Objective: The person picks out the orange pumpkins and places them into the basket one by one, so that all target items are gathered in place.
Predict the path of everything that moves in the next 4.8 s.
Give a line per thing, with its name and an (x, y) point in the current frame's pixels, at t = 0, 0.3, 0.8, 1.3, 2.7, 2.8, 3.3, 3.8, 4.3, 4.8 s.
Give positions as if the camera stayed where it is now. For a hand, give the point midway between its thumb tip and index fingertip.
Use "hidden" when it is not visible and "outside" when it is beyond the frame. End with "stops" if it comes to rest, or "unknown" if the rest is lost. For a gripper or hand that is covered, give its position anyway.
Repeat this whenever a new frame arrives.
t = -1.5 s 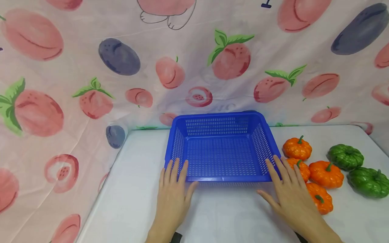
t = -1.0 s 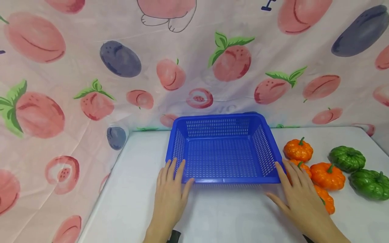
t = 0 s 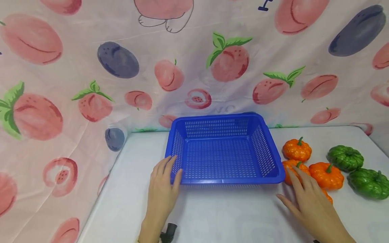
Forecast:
small orange pumpkin: (327, 198) (327, 198) (327, 198) (327, 198) (308, 202) (308, 202) (310, 199) (305, 190) (302, 181) (304, 175)
left hand: (179, 163) (178, 162) (176, 159) (172, 155) stops
right hand: (282, 181) (284, 184) (290, 189) (296, 191) (297, 194) (296, 193) (296, 193) (294, 186) (288, 177) (287, 172)

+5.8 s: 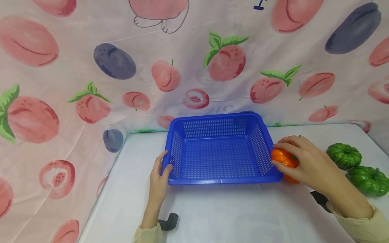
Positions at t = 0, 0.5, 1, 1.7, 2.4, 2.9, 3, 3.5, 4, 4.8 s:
small orange pumpkin: (284, 160) (276, 157) (264, 154) (253, 151) (249, 147) (240, 143) (238, 142) (229, 141) (224, 141) (215, 140)
right hand: (274, 158) (266, 155) (255, 153) (243, 150) (240, 146) (231, 143) (229, 142) (222, 142) (217, 142) (207, 140)

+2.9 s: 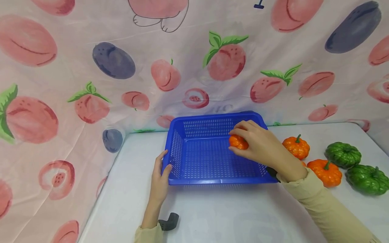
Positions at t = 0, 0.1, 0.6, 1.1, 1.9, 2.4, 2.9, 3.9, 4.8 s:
small orange pumpkin: (239, 142) (238, 142) (229, 141) (224, 140) (214, 139) (209, 139) (208, 139) stops
right hand: (231, 142) (229, 142) (222, 142) (217, 141) (207, 140) (201, 139) (201, 139) (201, 137) (201, 141)

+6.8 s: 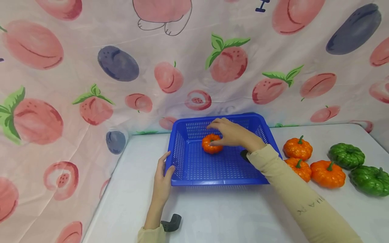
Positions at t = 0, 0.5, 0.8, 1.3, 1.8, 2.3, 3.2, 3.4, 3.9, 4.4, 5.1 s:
right hand: (210, 137) (213, 138) (216, 139) (224, 139) (231, 140) (238, 141) (251, 143) (255, 144) (263, 146) (271, 149) (281, 151)

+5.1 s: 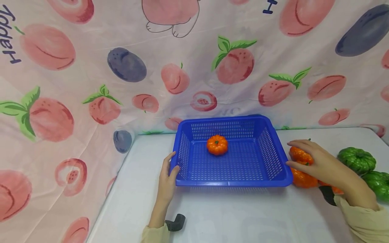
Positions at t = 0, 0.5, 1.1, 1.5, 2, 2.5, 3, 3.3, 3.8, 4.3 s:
small orange pumpkin: (304, 175) (304, 175) (304, 175) (303, 174) (303, 175) (303, 174) (304, 174) (304, 173) (304, 170) (304, 165)
right hand: (287, 154) (292, 157) (293, 162) (295, 167) (294, 170) (294, 171) (296, 170) (297, 169) (296, 165) (296, 161)

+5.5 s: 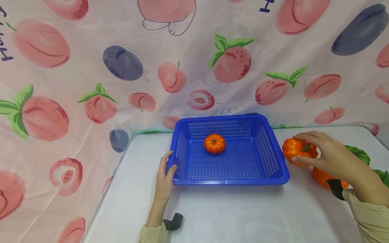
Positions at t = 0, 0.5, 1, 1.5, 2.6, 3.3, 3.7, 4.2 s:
small orange pumpkin: (298, 152) (294, 149) (288, 147) (282, 144) (269, 142) (258, 142) (252, 143) (245, 143)
right hand: (292, 149) (288, 146) (282, 144) (277, 143) (263, 141) (252, 142) (246, 142) (240, 143)

